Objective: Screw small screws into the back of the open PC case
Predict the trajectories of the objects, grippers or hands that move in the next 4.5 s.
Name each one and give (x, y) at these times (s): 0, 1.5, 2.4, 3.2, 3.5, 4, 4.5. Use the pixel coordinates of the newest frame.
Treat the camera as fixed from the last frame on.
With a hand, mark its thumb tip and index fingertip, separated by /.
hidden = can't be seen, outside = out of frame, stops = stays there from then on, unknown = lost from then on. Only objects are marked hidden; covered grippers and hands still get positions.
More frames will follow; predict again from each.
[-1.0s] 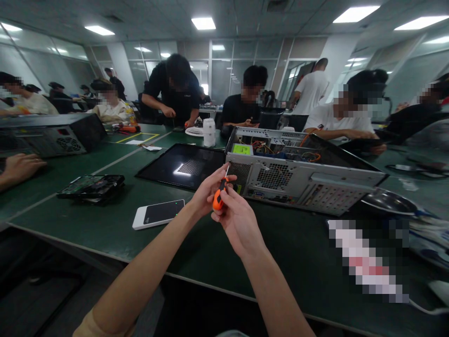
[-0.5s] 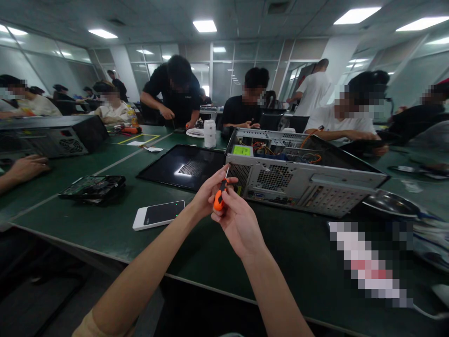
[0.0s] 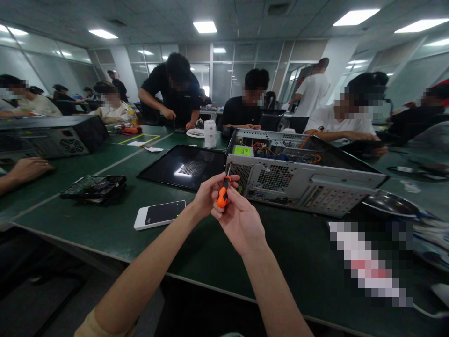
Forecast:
orange and black screwdriver: (224, 192) (223, 191) (220, 192) (214, 188) (215, 186) (220, 189) (229, 196)
left hand: (226, 172)/(237, 178) (226, 173)/(230, 181) (226, 171)/(228, 181) (222, 169)/(226, 179) (220, 171)/(227, 174) (225, 171)/(230, 179) (232, 176)/(233, 182)
right hand: (226, 187)/(222, 186) (225, 180)/(218, 188) (219, 183)/(218, 189) (214, 182)/(213, 184) (217, 185)/(212, 178) (219, 179)/(217, 185) (218, 182)/(220, 197)

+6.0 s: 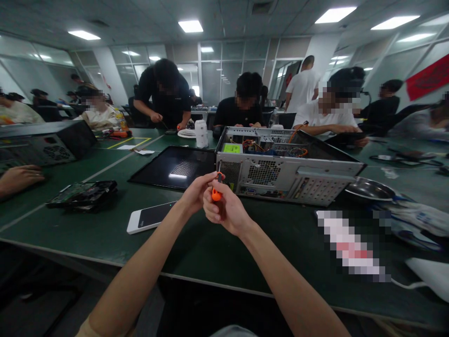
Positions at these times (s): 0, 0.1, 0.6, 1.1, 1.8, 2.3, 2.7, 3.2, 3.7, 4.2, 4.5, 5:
orange and black screwdriver: (217, 189) (218, 189) (214, 188) (210, 183) (209, 185) (207, 184) (209, 186) (207, 186) (208, 187) (213, 192) (212, 191) (213, 194)
right hand: (211, 177)/(209, 201) (213, 176)/(210, 201) (207, 179)/(216, 200) (211, 171)/(207, 190) (210, 174)/(207, 196) (209, 176)/(200, 189) (210, 176)/(207, 193) (209, 177)/(204, 198) (204, 178)/(206, 198) (203, 179)/(214, 202) (205, 179)/(216, 202) (200, 181)/(214, 202)

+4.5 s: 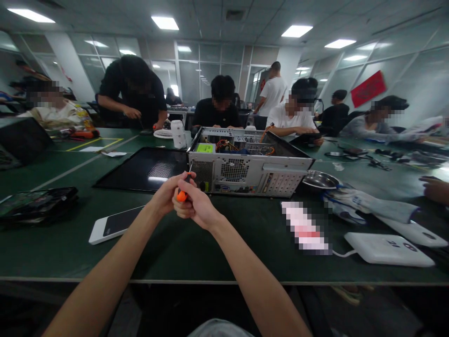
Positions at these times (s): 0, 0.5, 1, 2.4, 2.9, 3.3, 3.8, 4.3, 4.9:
left hand: (187, 173)/(191, 177) (193, 174)/(192, 181) (189, 170)/(193, 180) (185, 166)/(193, 174) (188, 159)/(192, 172) (186, 197)/(186, 172) (186, 193)/(185, 182) (183, 195)/(182, 181) (181, 193)/(176, 189)
right hand: (174, 178)/(187, 200) (169, 180)/(186, 201) (175, 178)/(178, 200) (182, 180)/(171, 182) (179, 174)/(176, 186) (179, 172)/(177, 188) (187, 180)/(183, 183) (182, 173)/(180, 179) (186, 174)/(177, 170)

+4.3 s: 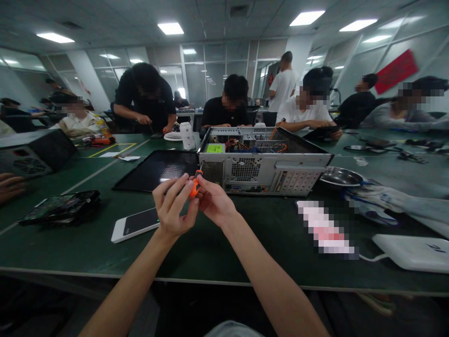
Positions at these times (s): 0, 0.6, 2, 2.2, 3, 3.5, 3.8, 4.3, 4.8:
orange and black screwdriver: (195, 185) (190, 187) (192, 187) (191, 188) (189, 187) (189, 189) (184, 185) (191, 189) (193, 192)
left hand: (195, 197)/(194, 182) (193, 194)/(189, 190) (192, 197)/(193, 182) (194, 194)/(188, 186) (194, 193)/(182, 192) (195, 193)/(188, 186) (191, 194)/(178, 180) (198, 196)/(187, 189) (195, 204)/(198, 188)
right hand: (194, 175)/(192, 180) (197, 175)/(189, 171) (189, 173)/(193, 175) (195, 175)/(191, 175) (192, 176)/(187, 174) (191, 173)/(189, 176) (191, 177)/(191, 169) (192, 176)/(191, 175) (189, 179)/(192, 175)

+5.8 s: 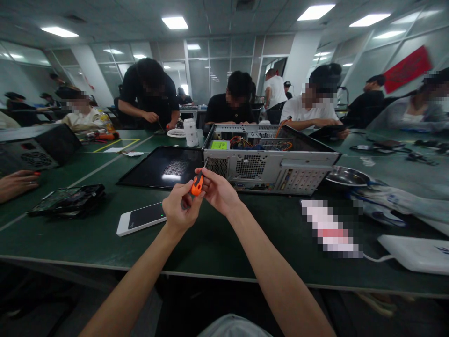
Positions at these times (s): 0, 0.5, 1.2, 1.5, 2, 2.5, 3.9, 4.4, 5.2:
right hand: (200, 168)/(197, 171) (197, 171)/(198, 171) (197, 170)/(197, 170) (196, 177)/(195, 168) (198, 174)/(196, 170) (195, 173)/(196, 172) stops

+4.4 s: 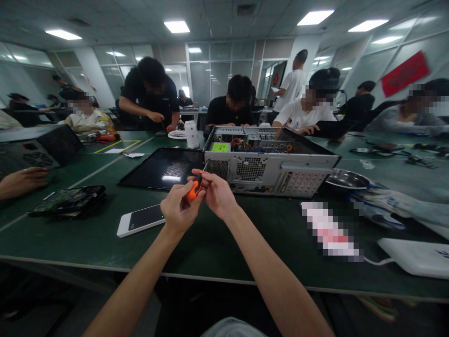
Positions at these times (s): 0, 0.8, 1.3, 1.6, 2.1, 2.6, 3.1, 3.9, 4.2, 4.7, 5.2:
orange and black screwdriver: (196, 187) (199, 188) (197, 189) (199, 187) (216, 189) (249, 177) (275, 173) (236, 193) (235, 195) (234, 198) (198, 200)
left hand: (202, 192)/(195, 185) (199, 193)/(198, 179) (205, 199)/(195, 180) (204, 197)/(196, 180) (195, 206)/(192, 183) (231, 247)/(237, 234) (221, 224)/(229, 223) (197, 170)/(190, 164) (200, 171)/(194, 164) (201, 172)/(196, 165) (200, 170)/(199, 161)
right hand: (199, 173)/(195, 172) (197, 173)/(196, 171) (195, 175)/(195, 175) (198, 173)/(197, 173) (212, 178)/(205, 173) (247, 168)/(237, 161) (276, 160)/(270, 152) (231, 187)/(224, 182) (230, 188)/(222, 184) (225, 192)/(220, 185) (195, 194)/(195, 189)

